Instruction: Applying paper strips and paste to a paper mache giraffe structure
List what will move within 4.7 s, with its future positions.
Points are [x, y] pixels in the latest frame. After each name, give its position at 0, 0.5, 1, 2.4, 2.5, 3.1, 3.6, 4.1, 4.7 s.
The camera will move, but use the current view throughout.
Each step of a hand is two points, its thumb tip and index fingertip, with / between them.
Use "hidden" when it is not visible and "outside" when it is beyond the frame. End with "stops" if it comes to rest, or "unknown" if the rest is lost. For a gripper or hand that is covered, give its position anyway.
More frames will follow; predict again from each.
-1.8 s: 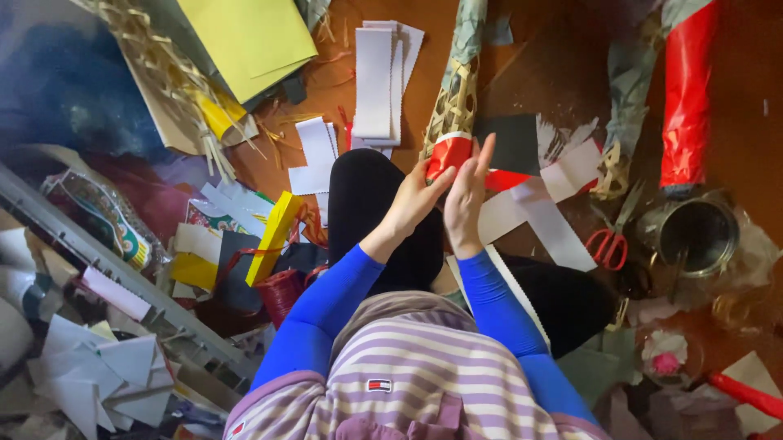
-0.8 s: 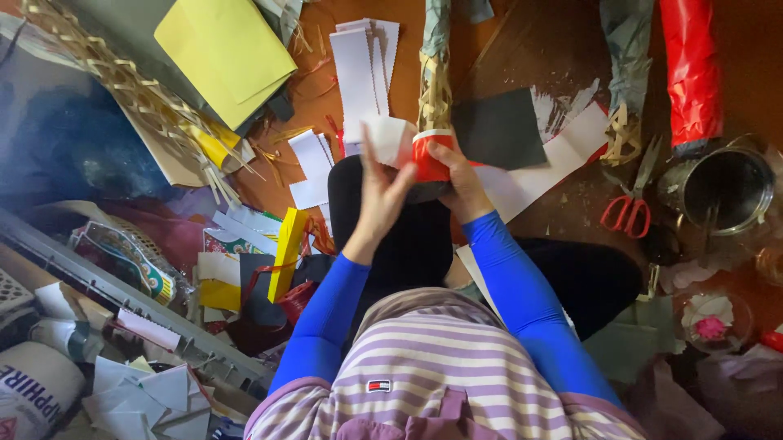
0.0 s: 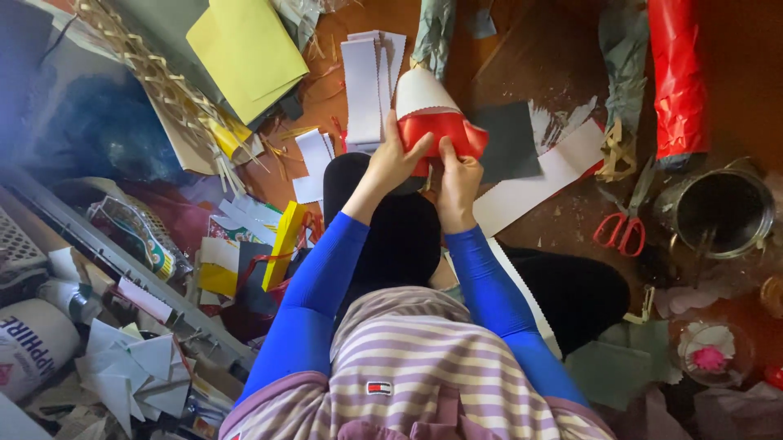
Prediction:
paper mache giraffe on a woven bamboo frame: [433, 39] [432, 39] [428, 49] [430, 24] [428, 33] [429, 28] outside outside outside
red paper strip with white backing: [434, 120] [441, 121] [474, 145] [487, 106] [476, 121] [445, 107] [447, 95] [441, 87] [436, 115]
left hand: [435, 135]/[395, 111] [446, 149]/[417, 120] [439, 147]/[414, 126] [466, 122]/[437, 53] [432, 106]/[399, 77] [444, 110]/[416, 87] [431, 109]/[416, 97] [441, 112]/[424, 101] [432, 123]/[414, 108]
right hand: [447, 140]/[448, 165] [474, 126]/[469, 129] [451, 142]/[444, 127] [438, 119]/[436, 134] [444, 110]/[433, 142] [440, 135]/[439, 139] [438, 104]/[442, 115] [429, 109]/[426, 106] [438, 124]/[442, 120]

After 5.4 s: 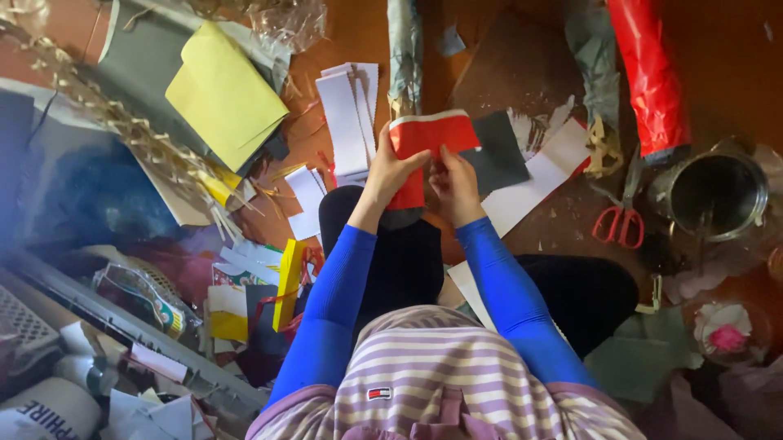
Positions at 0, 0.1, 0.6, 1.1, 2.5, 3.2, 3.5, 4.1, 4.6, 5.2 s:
paper mache giraffe on a woven bamboo frame: [405, 64] [403, 60] [398, 67] [393, 60] [395, 67] [395, 53] [396, 52] [396, 58] [398, 131] [402, 25]
red paper strip with white backing: [431, 133] [436, 133] [398, 145] [371, 127] [396, 120] [395, 131] [398, 148] [390, 125] stops
red paper strip with white backing: hidden hidden [455, 274] [455, 274] [455, 274] [455, 274] [455, 274] [455, 274] [455, 274] [517, 256]
left hand: [435, 149]/[394, 116] [430, 150]/[392, 117] [412, 138]/[386, 121] [375, 124]/[317, 103] [414, 126]/[389, 111] [387, 102]/[379, 87] [395, 105]/[378, 82] [369, 94]/[363, 89] [390, 82]/[390, 78] [399, 84]/[387, 73]
right hand: [439, 144]/[444, 159] [442, 146]/[439, 164] [389, 122]/[394, 124] [378, 119]/[384, 124] [420, 112]/[417, 108] [374, 88]/[379, 92] [393, 75]/[384, 89] [385, 82]/[383, 84] [455, 147]/[456, 143] [516, 241]/[517, 235]

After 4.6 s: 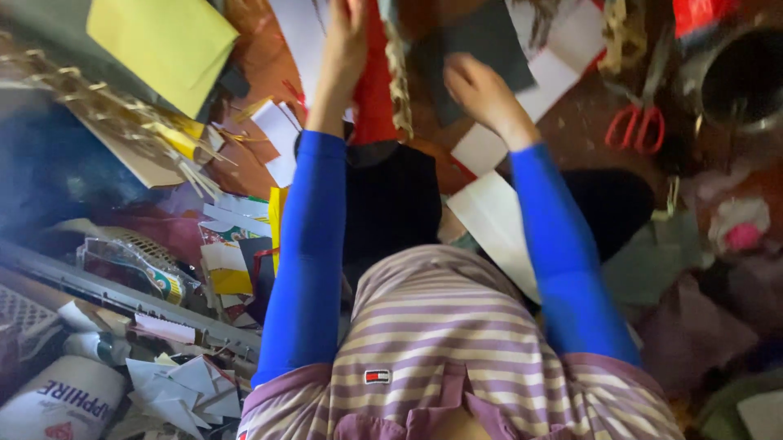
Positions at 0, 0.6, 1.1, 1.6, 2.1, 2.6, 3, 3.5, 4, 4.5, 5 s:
paper mache giraffe on a woven bamboo frame: [377, 67] outside outside outside outside outside outside outside outside outside outside
red paper strip with white backing: [373, 73] [369, 68] [369, 87] [380, 67] [392, 81] [398, 86] [396, 78] [397, 81] [385, 89] [386, 90] [378, 82]
red paper strip with white backing: [495, 220] [525, 204] [761, 193] [689, 139] [507, 31] [552, 80] [533, 57] [509, 48] outside [476, 30] outside
left hand: [358, 1]/outside [371, 2]/outside [364, 14]/[331, 5] outside [386, 7]/outside [393, 8]/outside [369, 10]/[370, 7] outside outside outside outside
right hand: [449, 81]/[450, 74] [525, 182]/[526, 174] outside [698, 77]/[687, 75] outside [384, 3]/outside outside outside outside outside outside

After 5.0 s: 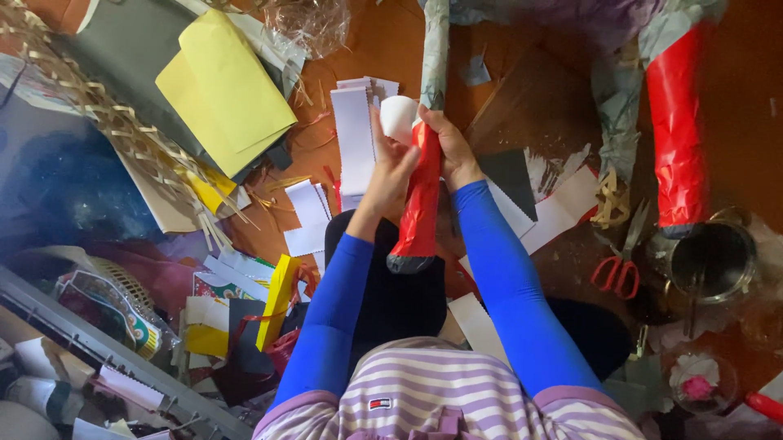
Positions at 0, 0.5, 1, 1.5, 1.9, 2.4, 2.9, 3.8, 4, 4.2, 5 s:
paper mache giraffe on a woven bamboo frame: [544, 15] [573, 13] [547, 14] [554, 6] [563, 17] [568, 15] [572, 15] [558, 3] outside outside outside
red paper strip with white backing: [401, 120] [398, 43] [434, 89] [489, 105] [499, 136] [429, 121] [469, 40] [484, 110] [400, 98] [406, 93] [417, 55]
left hand: [423, 143]/[376, 103] [489, 41]/[524, 6] [439, 116]/[419, 102] [442, 129]/[423, 111] [448, 135]/[429, 117] [450, 135]/[398, 95] [471, 73]/outside [445, 114]/[423, 89] [438, 109]/[415, 80] [435, 120]/[389, 73] [434, 81]/[415, 78]
right hand: [414, 103]/[416, 117] [413, 120]/[456, 99] [439, 108]/[436, 126] [543, 123]/[540, 128] [430, 113]/[433, 119] [416, 100]/[420, 99] [442, 100]/[441, 105] [416, 88]/[419, 99] [410, 74]/[409, 82] [411, 73]/[411, 74] [438, 85]/[440, 84]

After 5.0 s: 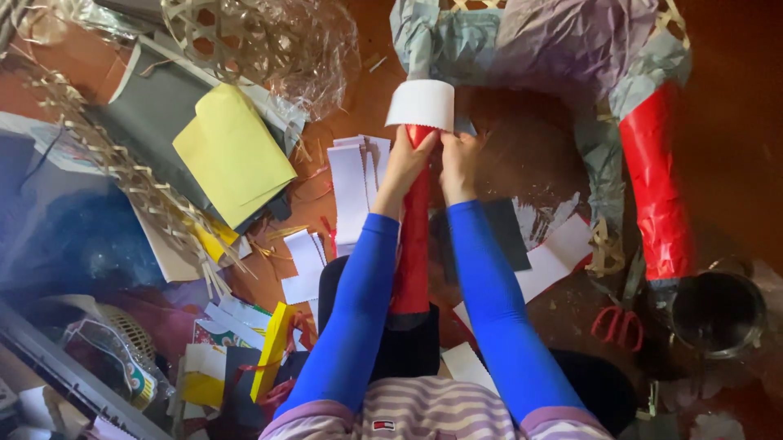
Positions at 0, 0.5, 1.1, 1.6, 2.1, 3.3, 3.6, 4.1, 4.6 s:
paper mache giraffe on a woven bamboo frame: [544, 43] [542, 53] [555, 50] [555, 52] [558, 52] [548, 51] [553, 60] [546, 67] [558, 55]
red paper strip with white backing: [421, 108] [429, 128] [387, 93] [458, 86] [426, 112] [416, 86] [422, 96] [419, 102] [417, 107]
thin paste stick: [710, 349] [710, 349] [710, 349] [710, 349] [710, 349] outside outside [695, 378] [474, 170]
left hand: [437, 130]/[419, 127] [433, 145]/[418, 134] [404, 99]/[352, 62] [442, 106]/[416, 98] [450, 124]/[421, 105] [417, 101]/[419, 60] [426, 106]/[425, 82] [423, 95]/[428, 88] [404, 90]/[408, 70]
right hand: [441, 133]/[442, 132] [428, 131]/[428, 131] [410, 106]/[424, 100] [444, 103]/[448, 115] [433, 108]/[429, 117] [692, 365]/[694, 367] [688, 387]/[690, 390] [615, 344]/[606, 336] [475, 178]/[471, 163]

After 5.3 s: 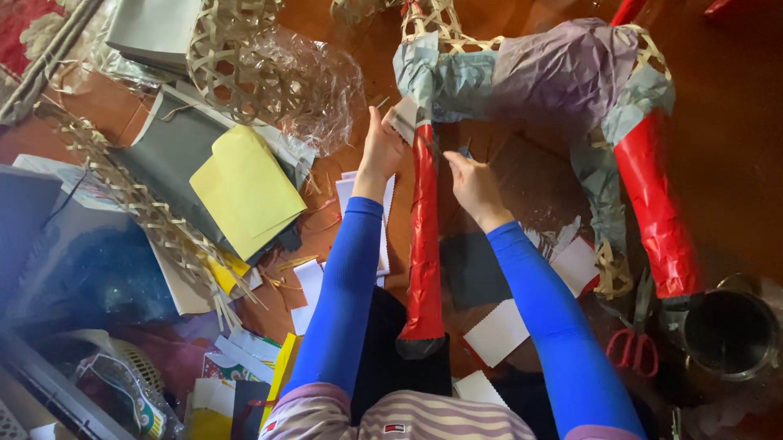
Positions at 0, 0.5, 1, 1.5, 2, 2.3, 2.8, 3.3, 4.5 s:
paper mache giraffe on a woven bamboo frame: [544, 76] [548, 85] [543, 93] [553, 95] [558, 83] [565, 78] [570, 75] [569, 83] [515, 205]
red paper strip with white backing: [410, 125] [419, 126] [432, 123] [437, 129] [438, 132] [438, 131] [442, 135] [438, 140] [468, 265]
thin paste stick: [428, 142] [525, 173] [781, 365] hidden hidden hidden hidden hidden hidden
left hand: [372, 102]/[404, 101] [375, 105]/[410, 99] [389, 103]/[427, 107] [396, 109]/[421, 106] [462, 172]/[427, 143] [459, 167]/[428, 141] [468, 166]/[435, 137] [409, 207]/[395, 202] [331, 361]/[371, 317]
right hand: [451, 162]/[442, 154] [528, 196]/[534, 181] [760, 379]/[765, 379] [440, 121]/[450, 130] [450, 118]/[447, 128] [446, 120]/[437, 133] [421, 112]/[428, 125] [463, 187]/[433, 185] [589, 411]/[490, 377]

